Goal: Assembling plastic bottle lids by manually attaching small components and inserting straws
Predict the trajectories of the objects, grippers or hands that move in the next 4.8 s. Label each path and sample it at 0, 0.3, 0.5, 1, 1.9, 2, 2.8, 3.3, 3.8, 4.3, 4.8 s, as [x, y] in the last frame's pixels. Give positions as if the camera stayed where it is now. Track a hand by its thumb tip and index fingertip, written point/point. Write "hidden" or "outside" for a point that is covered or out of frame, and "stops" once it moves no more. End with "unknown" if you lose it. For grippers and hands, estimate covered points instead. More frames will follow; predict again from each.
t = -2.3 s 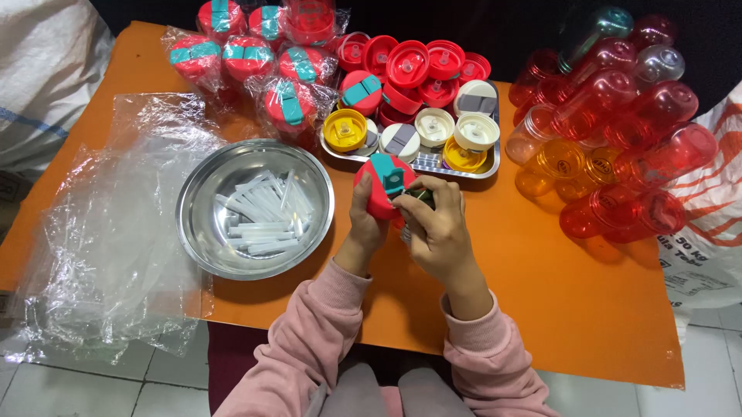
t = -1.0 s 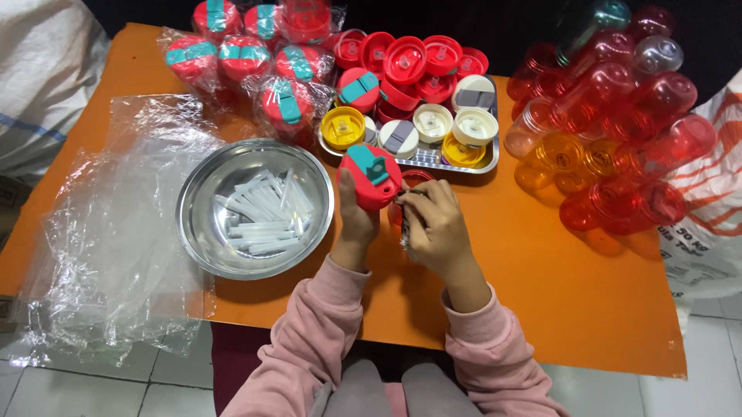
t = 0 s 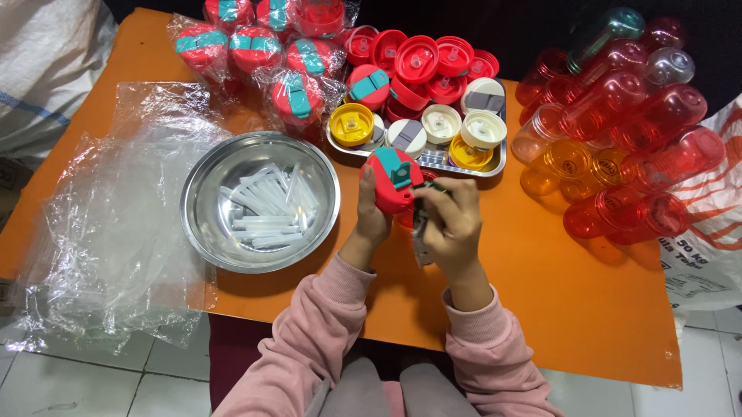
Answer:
red lid with teal flip cap: [392, 180] [403, 191] [405, 193] [406, 193] [401, 182] [404, 181] [424, 194] [430, 196] [422, 200] [421, 205] [420, 211]
leaf-patterned cloth: [424, 226] [435, 221] [439, 220] [443, 222] [466, 216] stops
left hand: [368, 169]/[397, 158] [392, 175]/[416, 161] [391, 180]/[412, 158] [393, 181]/[416, 160] [376, 169]/[407, 149] [382, 170]/[407, 145] [409, 234]/[422, 152] [433, 219]/[436, 159] [436, 227]/[422, 170] [435, 221]/[426, 185] [431, 228]/[433, 192]
right hand: [429, 196]/[415, 194] [423, 192]/[426, 189] [424, 193]/[432, 190] [427, 194]/[431, 194] [469, 190]/[475, 177] [468, 176]/[474, 164] [439, 196]/[444, 190] [446, 195]/[453, 189] [409, 224]/[447, 170] [412, 219]/[437, 193] [415, 221]/[433, 200]

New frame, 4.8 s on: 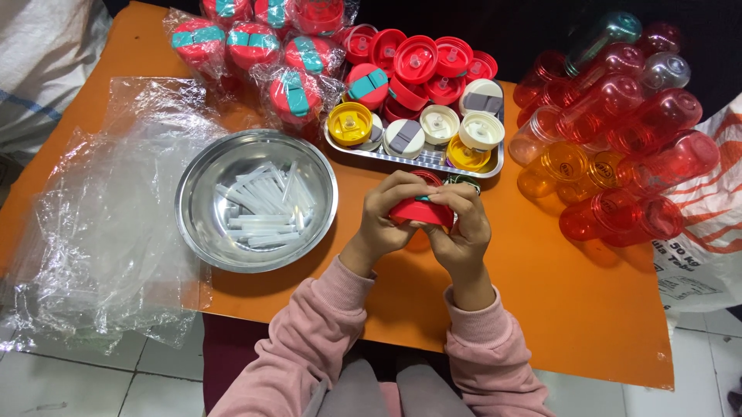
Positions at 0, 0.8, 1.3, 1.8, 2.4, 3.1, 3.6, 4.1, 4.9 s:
red lid with teal flip cap: [421, 210] [423, 203] [425, 202] [422, 201] [425, 204] [430, 215] [415, 191] [424, 186] [349, 150]
left hand: [432, 227]/[434, 192] [435, 214]/[431, 182] [433, 205]/[434, 176] [431, 201]/[435, 176] [431, 201]/[433, 184] [435, 211]/[433, 201] [412, 188]/[405, 168] [409, 178]/[403, 160] [309, 149]/[333, 139]
right hand: [415, 220]/[433, 199] [410, 216]/[435, 180] [427, 206]/[437, 190] [437, 205]/[437, 193] [430, 206]/[440, 184] [431, 214]/[438, 200] [424, 204]/[441, 171] [454, 207]/[456, 162] [381, 255]/[365, 222]

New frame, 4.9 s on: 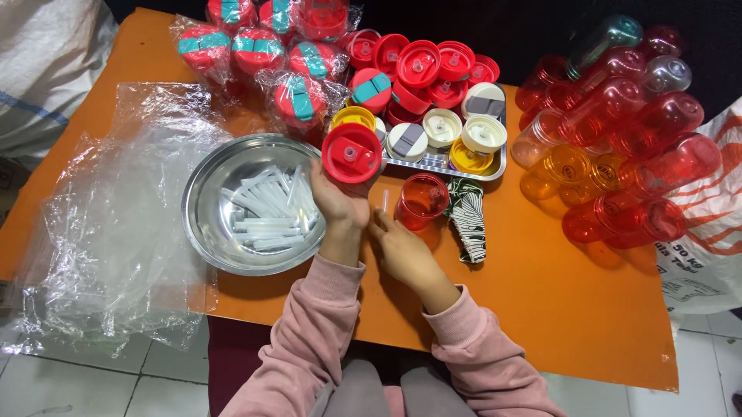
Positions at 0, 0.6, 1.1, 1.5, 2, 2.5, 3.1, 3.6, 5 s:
red lid with teal flip cap: [351, 153] [367, 156] [363, 157] [363, 156] [385, 167] [404, 183] [405, 188] [405, 190] [425, 196]
clear plastic straw: [385, 203] [385, 203] [400, 205] [415, 208] [441, 212] [430, 207] [443, 208] [444, 207] [423, 179]
left hand: [312, 153]/[335, 142] [334, 149]/[355, 143] [330, 149]/[354, 142] [328, 148]/[351, 142] [351, 155]/[369, 137] [376, 168]/[402, 148] [395, 184]/[410, 153] [395, 188]/[411, 156] [383, 169]/[406, 154]
right hand: [383, 257]/[367, 225] [386, 251]/[379, 236] [378, 239]/[373, 241] [373, 236]/[373, 235] [444, 226]/[445, 219] [433, 218]/[434, 212] [448, 212]/[450, 208] [454, 207]/[456, 207] [399, 230]/[454, 169]

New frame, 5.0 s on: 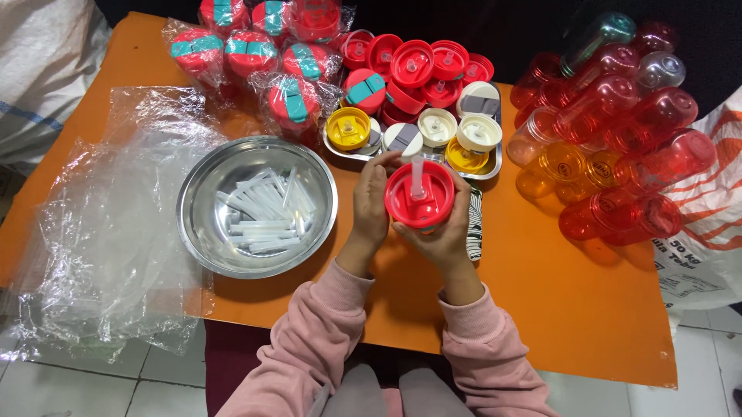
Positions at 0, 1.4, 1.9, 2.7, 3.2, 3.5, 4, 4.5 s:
red lid with teal flip cap: [420, 195] [417, 196] [411, 200] [452, 177] [440, 188] [439, 192] [447, 186] [457, 184]
clear plastic straw: [417, 177] [388, 174] [388, 171] [441, 148] [402, 173] [401, 178] [408, 177] [416, 178]
left hand: [378, 168]/[401, 152] [400, 182]/[400, 163] [397, 181]/[407, 171] [386, 168]/[386, 139] [381, 167]/[376, 153] [384, 168]/[379, 159] [384, 168]/[378, 161] [396, 176]/[388, 170]
right hand: [394, 229]/[449, 167] [392, 225]/[436, 165] [387, 232]/[429, 170] [437, 192]/[472, 152] [415, 212]/[458, 157] [420, 218]/[452, 158] [422, 215]/[459, 155] [436, 207]/[476, 153]

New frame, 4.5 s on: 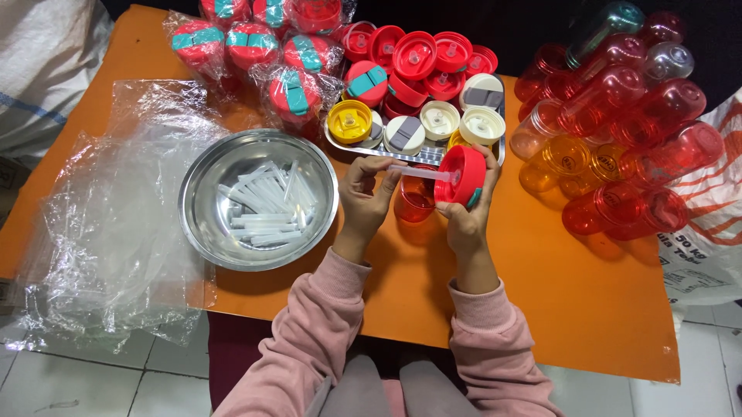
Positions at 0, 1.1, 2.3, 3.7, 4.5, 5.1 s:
red lid with teal flip cap: [460, 178] [459, 172] [457, 170] [463, 167] [440, 173] [441, 175]
clear plastic straw: [419, 173] [423, 175] [417, 174] [432, 190] hidden hidden
left hand: [399, 171]/[390, 164] [420, 177]/[409, 172] [403, 177]/[389, 152] [439, 214]/[422, 160] [412, 182]/[440, 184] [409, 180]/[439, 186]
right hand: [439, 202]/[479, 147] [451, 183]/[457, 144] [470, 180]/[453, 147] [437, 188]/[468, 145] [443, 175]/[437, 158] [431, 192]/[434, 158]

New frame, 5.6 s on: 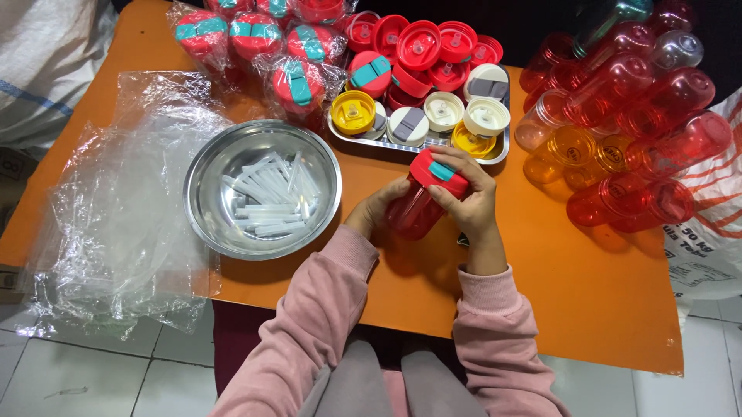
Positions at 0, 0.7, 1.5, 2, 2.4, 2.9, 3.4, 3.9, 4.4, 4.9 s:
red lid with teal flip cap: [439, 174] [414, 153] [425, 159] [439, 167] [440, 162] [416, 178] [420, 184] [402, 190] stops
translucent red bottle: [417, 208] [410, 186] [418, 198] [424, 203] [421, 195] [405, 197] [404, 201] [384, 209] stops
clear plastic bag: hidden hidden hidden hidden hidden [126, 233] [126, 233] [126, 233] [130, 237] [165, 201]
left hand: [416, 181]/[434, 179] [423, 192]/[402, 150] [410, 172]/[427, 172] [432, 197]/[433, 174] [407, 164]/[438, 160] [397, 165]/[417, 157] [340, 223]/[348, 211] [156, 272]/[129, 252] [125, 274]/[113, 267] [173, 291]/[150, 272]
right hand: [428, 189]/[433, 158] [480, 167]/[466, 134] [452, 168]/[468, 128] [422, 182]/[445, 150] [422, 178]/[447, 149] [396, 209]/[418, 165] [412, 190]/[423, 176] [216, 273]/[203, 269] [175, 295]/[141, 276] [182, 276]/[174, 231]

